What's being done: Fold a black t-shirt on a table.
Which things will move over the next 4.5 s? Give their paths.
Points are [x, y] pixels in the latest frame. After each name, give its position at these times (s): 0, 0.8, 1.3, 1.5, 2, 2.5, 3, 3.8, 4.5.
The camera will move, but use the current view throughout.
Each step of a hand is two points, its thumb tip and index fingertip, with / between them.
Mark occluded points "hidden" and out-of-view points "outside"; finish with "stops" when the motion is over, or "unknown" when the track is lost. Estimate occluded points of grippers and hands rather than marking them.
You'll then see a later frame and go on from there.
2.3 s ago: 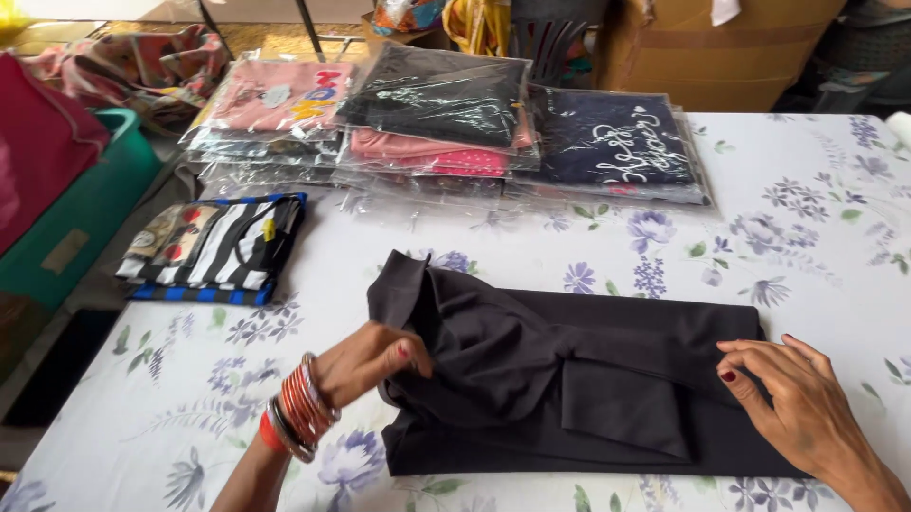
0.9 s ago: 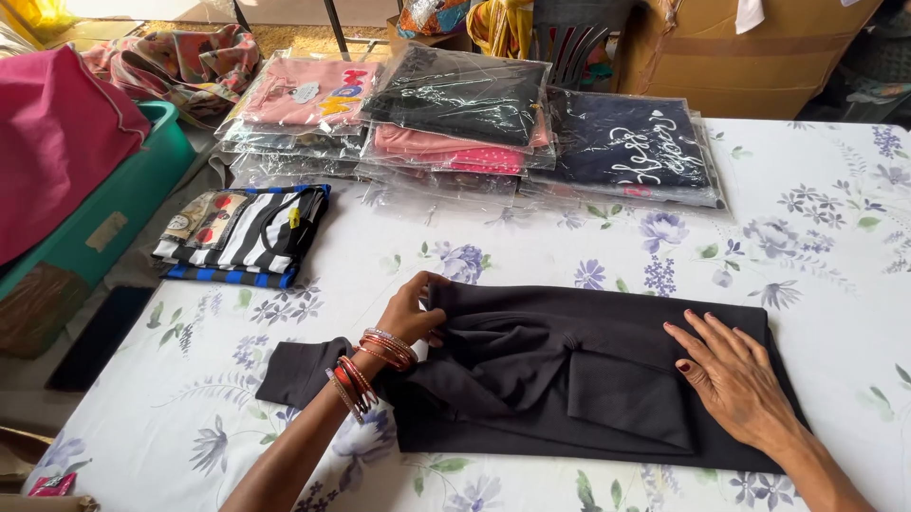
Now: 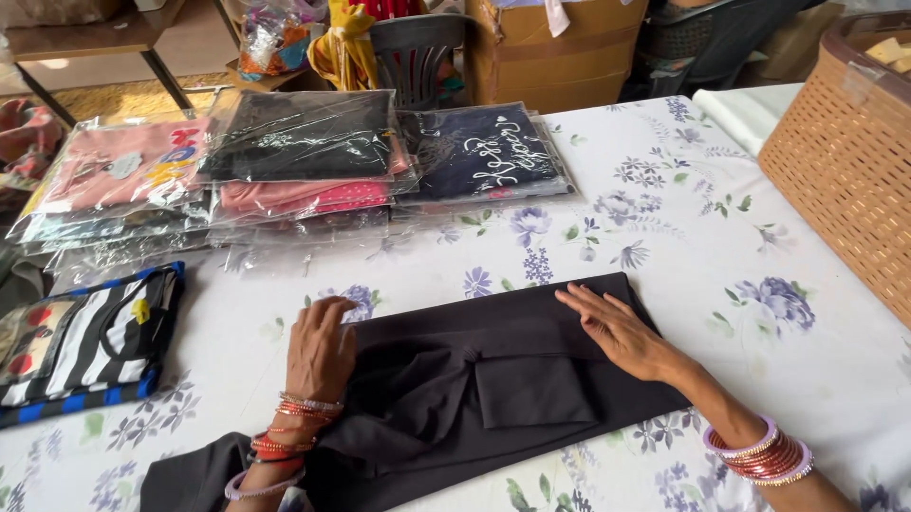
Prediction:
black long-sleeved t-shirt: [481, 384] [492, 374] [492, 374] [489, 373] [493, 371] [489, 373] [508, 366] [503, 368] [426, 472]
left hand: [353, 333]/[352, 304] [409, 355]/[398, 310] [368, 330]/[364, 309] [365, 325]/[359, 316] [358, 318]/[350, 311] [418, 353]/[419, 312] [366, 332]/[377, 312] [184, 500]/[150, 475] outside
right hand: [583, 324]/[565, 293] [621, 264]/[634, 252] [612, 254]/[623, 240] [611, 257]/[630, 237] [609, 259]/[625, 240] [562, 312]/[556, 269] [568, 296]/[569, 254] [456, 423]/[429, 378] outside/[425, 505]

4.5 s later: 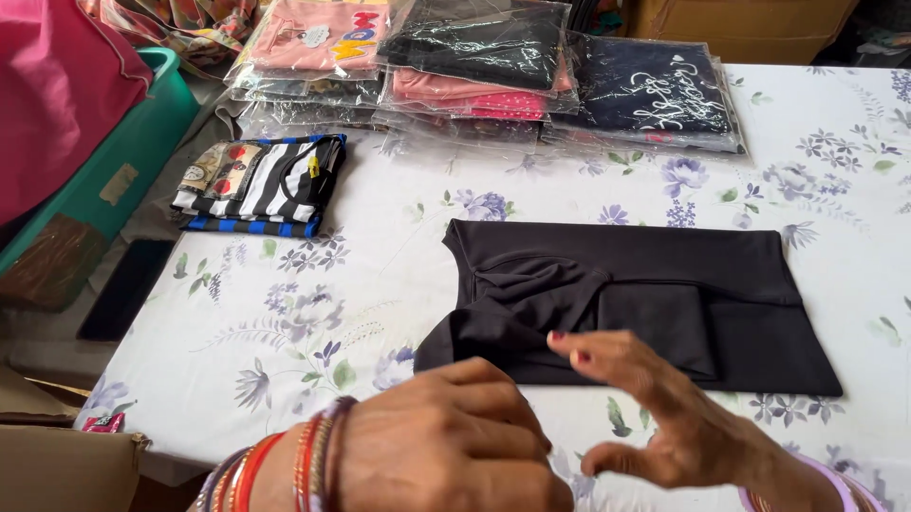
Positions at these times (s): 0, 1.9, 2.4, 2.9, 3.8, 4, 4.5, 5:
black long-sleeved t-shirt: [619, 306] [610, 310] [598, 307] [583, 307] [599, 313] [598, 310] [605, 305] [612, 311]
left hand: [504, 494]/[540, 478] [478, 291]/[493, 296] [487, 312]/[500, 324] [474, 354]/[500, 368] [493, 488]/[502, 436] [485, 432]/[510, 393] [487, 358]/[495, 332] [490, 332]/[500, 307]

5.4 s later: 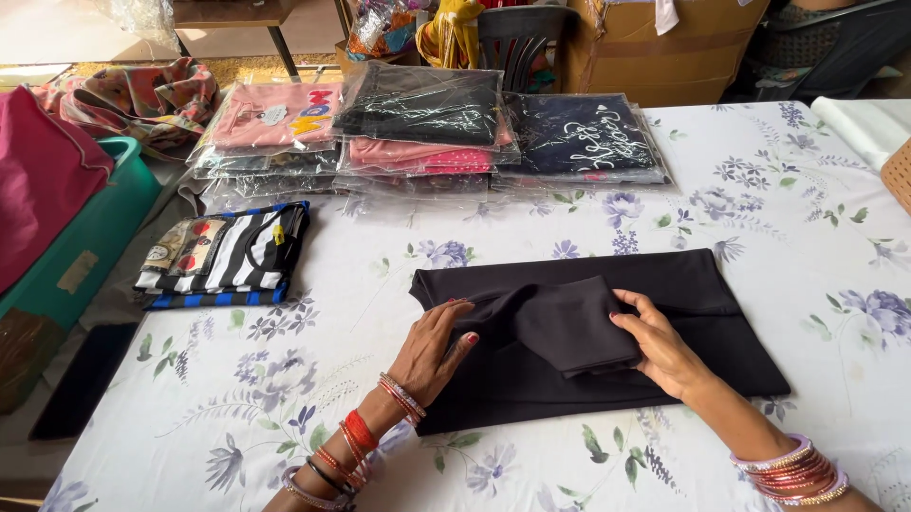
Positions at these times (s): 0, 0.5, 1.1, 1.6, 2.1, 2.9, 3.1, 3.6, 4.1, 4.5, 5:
black long-sleeved t-shirt: [584, 338] [584, 336] [587, 329] [580, 337] [578, 334] [585, 332] [578, 327] [576, 333] [570, 335] [578, 340] [518, 333]
left hand: [476, 337]/[470, 305] [463, 300]/[467, 290] [545, 320]/[548, 288] [494, 343]/[486, 325] [483, 293]/[475, 280] [511, 284]/[525, 259] [625, 342]/[610, 285] [638, 392]/[610, 300] [643, 378]/[619, 303] [644, 395]/[608, 315] [616, 403]/[584, 345]
right hand: [614, 312]/[608, 298] [628, 322]/[621, 290] [583, 331]/[579, 289] [615, 307]/[614, 291] [618, 294]/[621, 276] [594, 323]/[591, 287] [597, 328]/[595, 286] [725, 299]/[739, 272] [696, 304]/[733, 295] [706, 291]/[704, 300] [526, 266]/[518, 268]

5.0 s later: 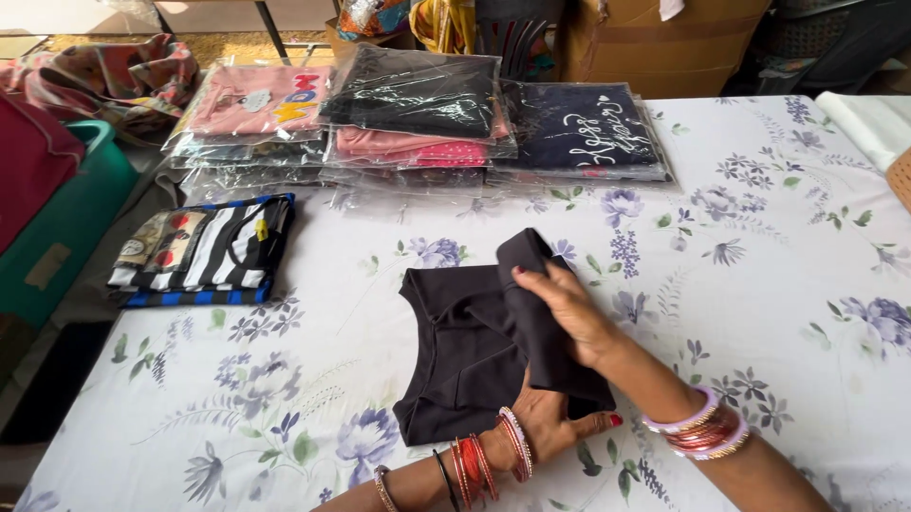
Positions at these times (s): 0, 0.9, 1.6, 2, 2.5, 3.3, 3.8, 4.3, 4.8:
black long-sleeved t-shirt: [512, 341] [483, 340] [489, 343] [492, 345] [492, 342] [489, 343] [487, 345] [540, 324] [574, 345]
left hand: [613, 418]/[580, 354] [499, 384]/[514, 363] [495, 430]/[475, 316] [415, 306]/[383, 268] [432, 276]/[413, 276] [442, 373]/[394, 343] [423, 382]/[407, 349] [659, 364]/[660, 310] [801, 437]/[830, 396]
right hand: [522, 272]/[513, 273] [514, 282]/[504, 255] [525, 357]/[524, 300] [451, 399]/[452, 328] [452, 373]/[453, 305] [469, 307]/[458, 294] [468, 305]/[458, 293] [621, 254]/[601, 241] [792, 263]/[780, 246]

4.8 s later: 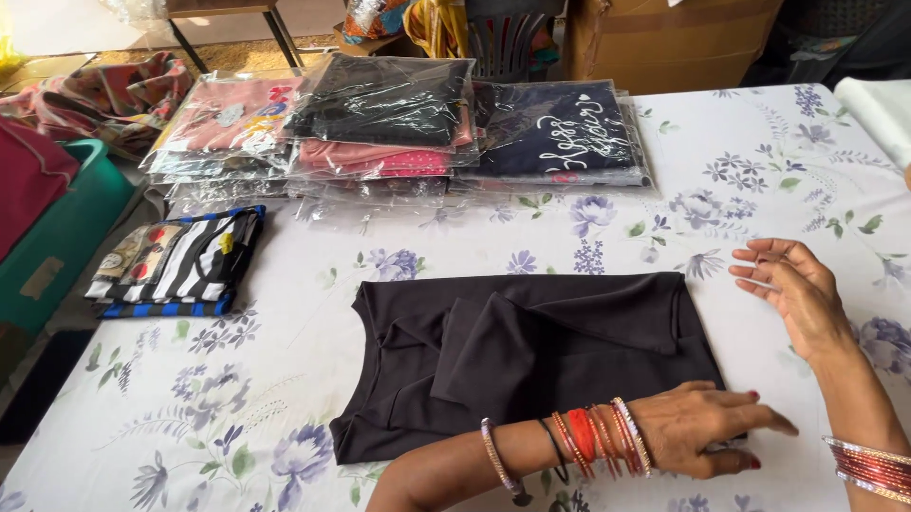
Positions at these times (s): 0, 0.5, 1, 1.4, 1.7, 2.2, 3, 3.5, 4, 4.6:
black long-sleeved t-shirt: [527, 356] [533, 357] [518, 357] [516, 349] [506, 352] [522, 352] [503, 354] [506, 352] stops
left hand: [747, 462]/[778, 418] [460, 306]/[466, 288] [420, 316]/[431, 295] [436, 319]/[448, 293] [430, 314]/[444, 300] [429, 311]/[441, 300] [432, 310]/[438, 291] [431, 301]/[430, 296] stops
right hand: [761, 266]/[750, 247] [645, 336]/[641, 312] [682, 330]/[667, 318] [517, 338]/[458, 326] [669, 390]/[637, 388] [471, 370]/[469, 339] [598, 328]/[597, 284] [644, 329]/[623, 278] [710, 293]/[688, 288] [727, 293]/[712, 265]

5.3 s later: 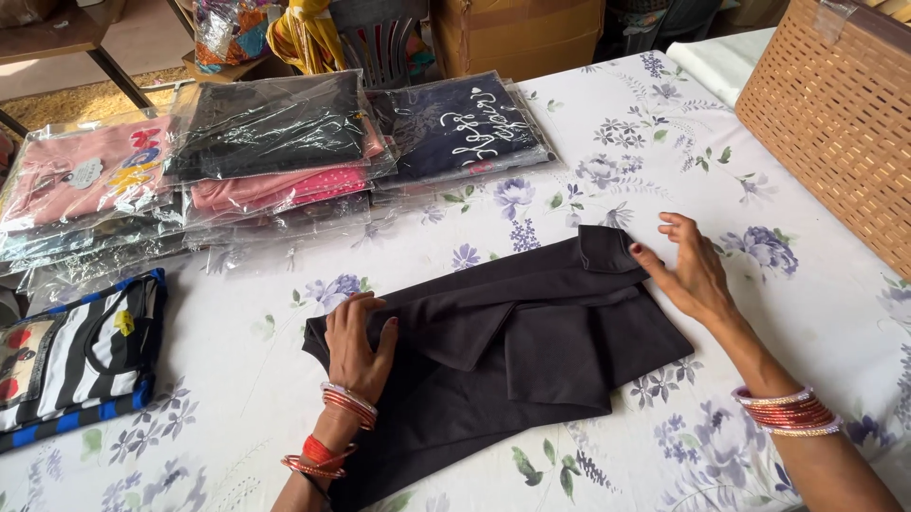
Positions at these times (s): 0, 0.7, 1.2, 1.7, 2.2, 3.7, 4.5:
black long-sleeved t-shirt: [488, 364] [492, 362] [498, 367] [509, 363] [499, 361] stops
left hand: [393, 320]/[379, 305] [470, 311]/[475, 297] [506, 354]/[488, 326] [476, 365]/[473, 360] [483, 353]/[478, 314] [496, 358]/[501, 312] [502, 353]/[507, 308]
right hand: [639, 249]/[666, 221] [685, 184]/[683, 182] [712, 160]/[717, 143] [707, 181]/[698, 168] [602, 218]/[595, 192] [554, 371]/[559, 361] [562, 381]/[582, 354]

